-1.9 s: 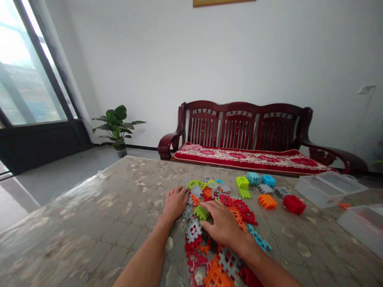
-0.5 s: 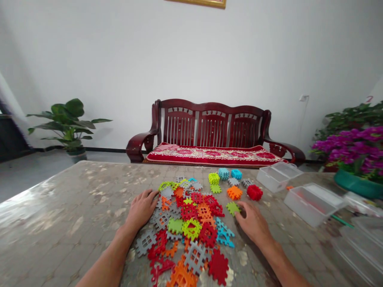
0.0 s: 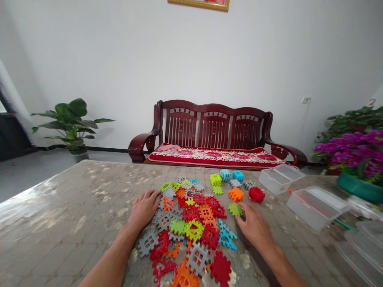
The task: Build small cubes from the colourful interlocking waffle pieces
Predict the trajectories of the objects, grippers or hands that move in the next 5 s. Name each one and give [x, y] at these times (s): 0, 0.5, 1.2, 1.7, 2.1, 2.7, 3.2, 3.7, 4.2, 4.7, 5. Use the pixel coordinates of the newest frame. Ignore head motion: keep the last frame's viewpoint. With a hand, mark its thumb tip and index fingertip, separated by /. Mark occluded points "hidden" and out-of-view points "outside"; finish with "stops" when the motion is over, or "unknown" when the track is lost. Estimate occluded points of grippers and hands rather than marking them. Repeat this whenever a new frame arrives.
light green solid waffle piece: [235, 210] [217, 187] [218, 190] [220, 192] stops
right hand: [240, 216]/[238, 204] [219, 190]/[222, 183] [220, 194]/[223, 189] [222, 197]/[222, 194] [228, 205]/[225, 204] [228, 202]/[225, 202] [227, 203]/[223, 203] [226, 204]/[222, 204] [215, 207]/[212, 207] [174, 240]/[180, 230] [173, 240]/[178, 234]

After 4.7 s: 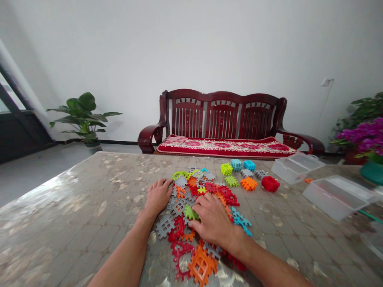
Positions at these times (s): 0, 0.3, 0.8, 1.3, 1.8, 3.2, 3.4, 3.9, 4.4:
light green solid waffle piece: [191, 213] [188, 212] [186, 211] [202, 190] [246, 195] [246, 197] [246, 198] [245, 199] [241, 189]
right hand: [189, 224]/[194, 215] [188, 224]/[192, 219] [187, 220]/[191, 218] [212, 191]/[204, 188] [255, 204]/[251, 195] [248, 202]/[246, 192] [248, 203]/[247, 191] [247, 204]/[246, 192] [242, 195]/[244, 184]

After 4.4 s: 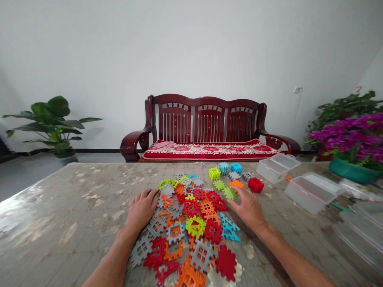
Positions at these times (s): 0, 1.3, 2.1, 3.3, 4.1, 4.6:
light green solid waffle piece: [229, 193] [218, 183] stops
lime cut-out waffle piece: [196, 226] [196, 226] [196, 220] [242, 205] [236, 194] [215, 171]
right hand: [230, 199]/[231, 188] [218, 187]/[218, 178] [197, 228]/[192, 210] [240, 210]/[241, 196] [237, 201]/[236, 188] [215, 173]/[218, 165]

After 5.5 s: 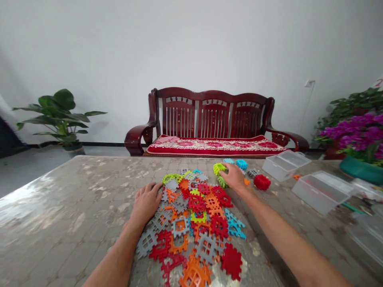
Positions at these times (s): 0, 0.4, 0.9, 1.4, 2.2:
left hand: [160, 191]/[161, 185] [161, 191]/[162, 185] [160, 191]/[162, 185] [157, 191]/[160, 183] [210, 271]/[224, 226]
right hand: [221, 171]/[221, 165] [223, 196]/[219, 192] [227, 198]/[222, 194] [226, 198]/[220, 194] [227, 199]/[220, 197]

